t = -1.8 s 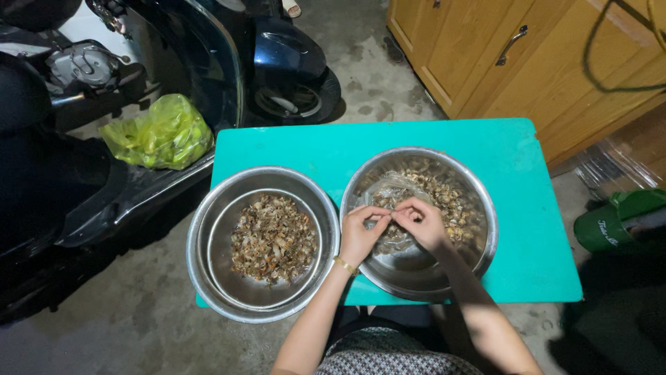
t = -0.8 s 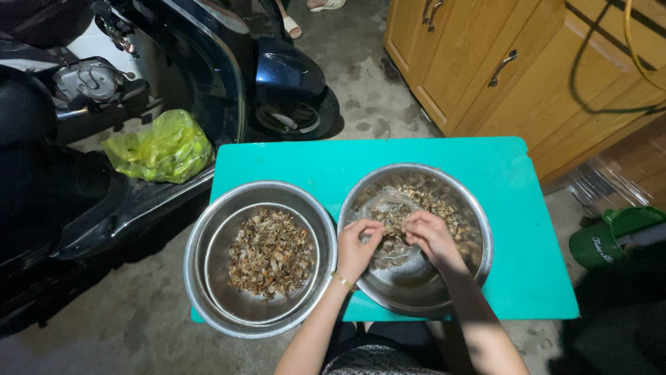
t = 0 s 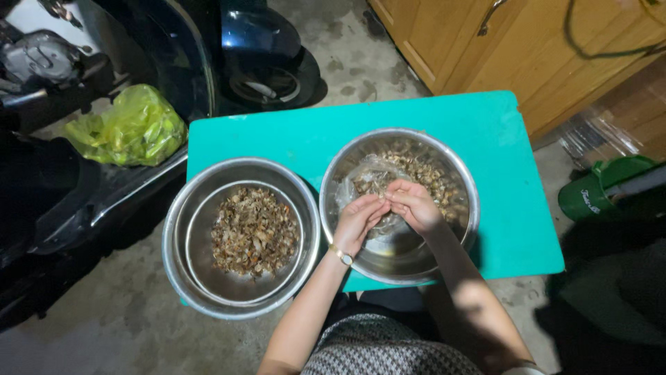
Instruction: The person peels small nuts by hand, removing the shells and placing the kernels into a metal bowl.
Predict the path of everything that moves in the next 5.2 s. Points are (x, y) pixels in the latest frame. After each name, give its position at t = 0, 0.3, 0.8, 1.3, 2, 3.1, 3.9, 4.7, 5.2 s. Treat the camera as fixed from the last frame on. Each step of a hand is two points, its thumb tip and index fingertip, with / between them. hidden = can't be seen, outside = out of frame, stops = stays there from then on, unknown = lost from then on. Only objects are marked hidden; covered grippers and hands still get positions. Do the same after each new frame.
small brown nut: (384, 197) (383, 192) (264, 202) hidden hidden hidden hidden hidden hidden
small brown nut: hidden hidden hidden (390, 187) (378, 195) (373, 198) (370, 195) hidden hidden
left hand: (379, 203)/(382, 198) (371, 194)/(374, 190) (266, 205)/(267, 199) (338, 207)/(337, 199) (371, 202)/(368, 197) (367, 199)/(364, 193) (364, 198)/(362, 197) (306, 210)/(301, 197) (372, 203)/(368, 185)
right hand: (393, 194)/(391, 192) (404, 183)/(401, 180) (411, 171)/(408, 165) (396, 188)/(391, 185) (389, 189)/(384, 186) (383, 196)/(379, 193) (386, 201)/(382, 198) (395, 192)/(388, 191) (388, 196)/(383, 193)

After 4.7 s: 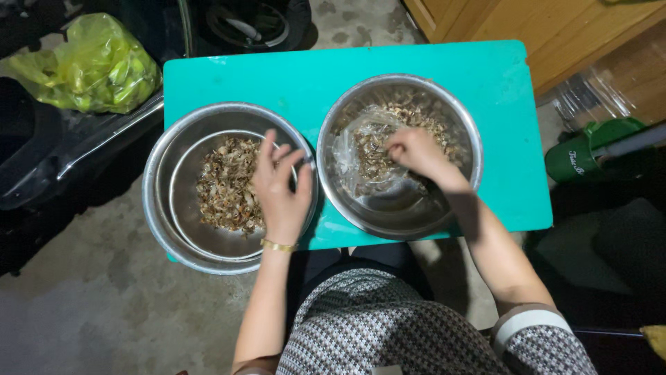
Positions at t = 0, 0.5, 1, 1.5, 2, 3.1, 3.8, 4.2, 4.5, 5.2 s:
small brown nut: hidden (378, 152) (374, 153) (375, 154) (373, 153) (271, 155) hidden hidden hidden hidden
small brown nut: hidden hidden hidden hidden hidden hidden (381, 150) (380, 148) (374, 153) (368, 142)
left hand: (304, 166)/(299, 152) (375, 160)/(371, 140) (370, 156)/(367, 150) (368, 156)/(366, 152) (366, 155)/(363, 150) (270, 164)/(268, 158) (376, 156)/(376, 145) (373, 156)/(370, 149) (371, 157)/(367, 151) (363, 150)/(359, 139)
right hand: (396, 148)/(388, 147) (390, 153)/(385, 149) (394, 140)/(396, 135) (384, 150)/(382, 149) (382, 152)/(378, 149) (412, 129)/(410, 124) (387, 157)/(388, 149) (389, 151)/(386, 141) (380, 155)/(381, 146) (390, 158)/(381, 149)

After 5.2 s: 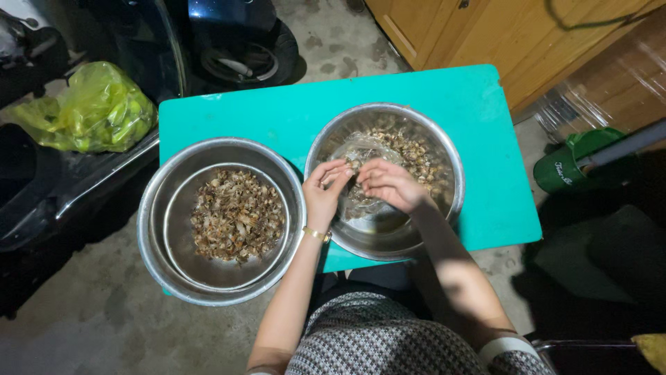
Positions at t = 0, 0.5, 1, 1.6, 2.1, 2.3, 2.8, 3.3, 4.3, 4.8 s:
small brown nut: (354, 167) (363, 173) (326, 173) hidden hidden hidden hidden hidden hidden hidden
left hand: (349, 174)/(345, 164) (358, 178)/(357, 171) (320, 184)/(318, 180) (291, 188)/(286, 174) (361, 178)/(359, 164) (360, 176)/(356, 167) (354, 174)/(349, 168) (352, 173)/(349, 171) stops
right hand: (376, 180)/(367, 172) (375, 175)/(370, 172) (394, 158)/(393, 156) (385, 174)/(374, 173) (372, 180)/(367, 172) (371, 177)/(373, 169) (369, 169)/(372, 164) (370, 173)/(371, 174) stops

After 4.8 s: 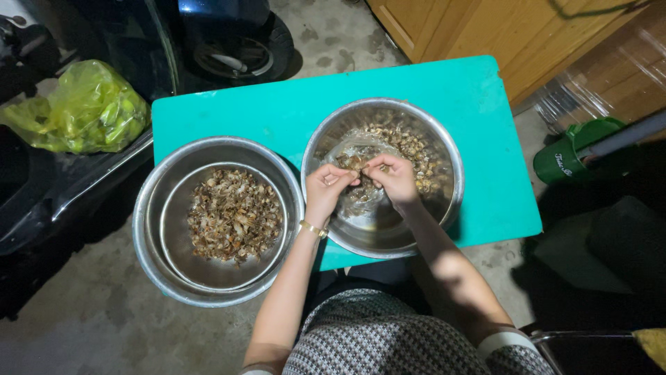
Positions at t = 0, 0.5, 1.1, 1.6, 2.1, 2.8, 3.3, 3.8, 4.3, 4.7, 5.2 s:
clear plastic bag of small nuts: (359, 173) (359, 173) (359, 173) (355, 180) (364, 161) (363, 181) stops
small brown nut: (360, 172) (338, 182) hidden hidden hidden hidden hidden hidden hidden hidden hidden
left hand: (351, 175)/(348, 175) (328, 188)/(325, 186) (319, 194)/(318, 185) (363, 187)/(343, 176) (350, 169)/(351, 139) (330, 184)/(327, 161) (368, 184)/(372, 167) (362, 185)/(363, 175) (362, 187)/(362, 181) (360, 188)/(358, 187) (355, 183)/(352, 185)
right hand: (368, 172)/(367, 170) (412, 135)/(406, 124) (361, 180)/(356, 182) (379, 212)/(372, 206) (384, 188)/(382, 157) (354, 185)/(344, 177) (375, 178)/(372, 171) (375, 169)/(374, 168) (375, 168)/(374, 167) (374, 170)/(373, 169) (372, 177)/(375, 172)

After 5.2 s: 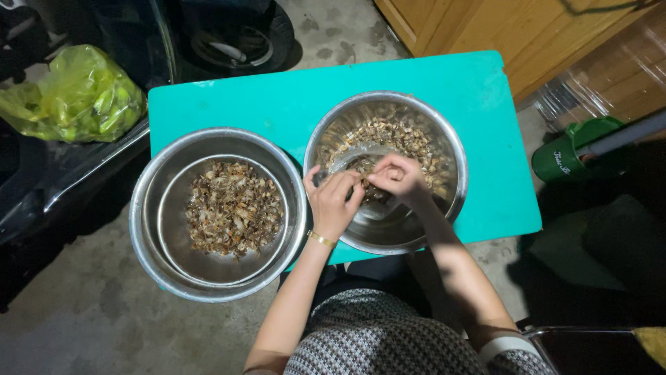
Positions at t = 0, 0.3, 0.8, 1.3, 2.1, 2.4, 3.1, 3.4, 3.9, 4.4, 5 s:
right hand: (375, 176)/(378, 171) (373, 184)/(373, 177) (390, 173)/(380, 163) (383, 170)/(377, 167) (381, 174)/(376, 173) (378, 178)/(374, 177) (375, 177)/(374, 176) (376, 177)/(373, 175) (376, 179)/(374, 174) (371, 181)/(373, 175) (374, 175)/(370, 171)

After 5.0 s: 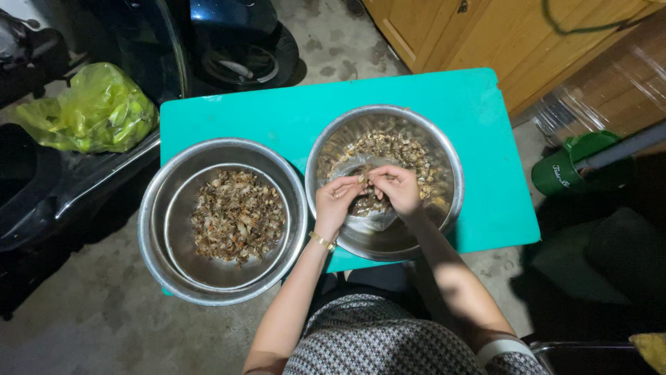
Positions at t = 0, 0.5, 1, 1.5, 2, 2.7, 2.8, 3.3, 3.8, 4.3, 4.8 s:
small brown nut: (364, 179) (365, 176) (270, 183) hidden hidden hidden hidden hidden hidden hidden hidden
left hand: (359, 186)/(360, 179) (352, 184)/(356, 181) (264, 195)/(265, 184) (346, 194)/(348, 183) (346, 188)/(351, 175) (350, 196)/(365, 179) (353, 193)/(362, 179) (367, 189)/(365, 176) (357, 182)/(354, 175) (357, 184)/(356, 181) (347, 178)/(347, 172)
right hand: (373, 179)/(369, 176) (380, 175)/(375, 174) (392, 134)/(383, 129) (380, 181)/(372, 181) (395, 158)/(389, 158) (403, 156)/(397, 147) (389, 177)/(383, 173) (371, 191)/(375, 177) (375, 176)/(376, 162) (371, 181)/(371, 176) (378, 189)/(369, 184)

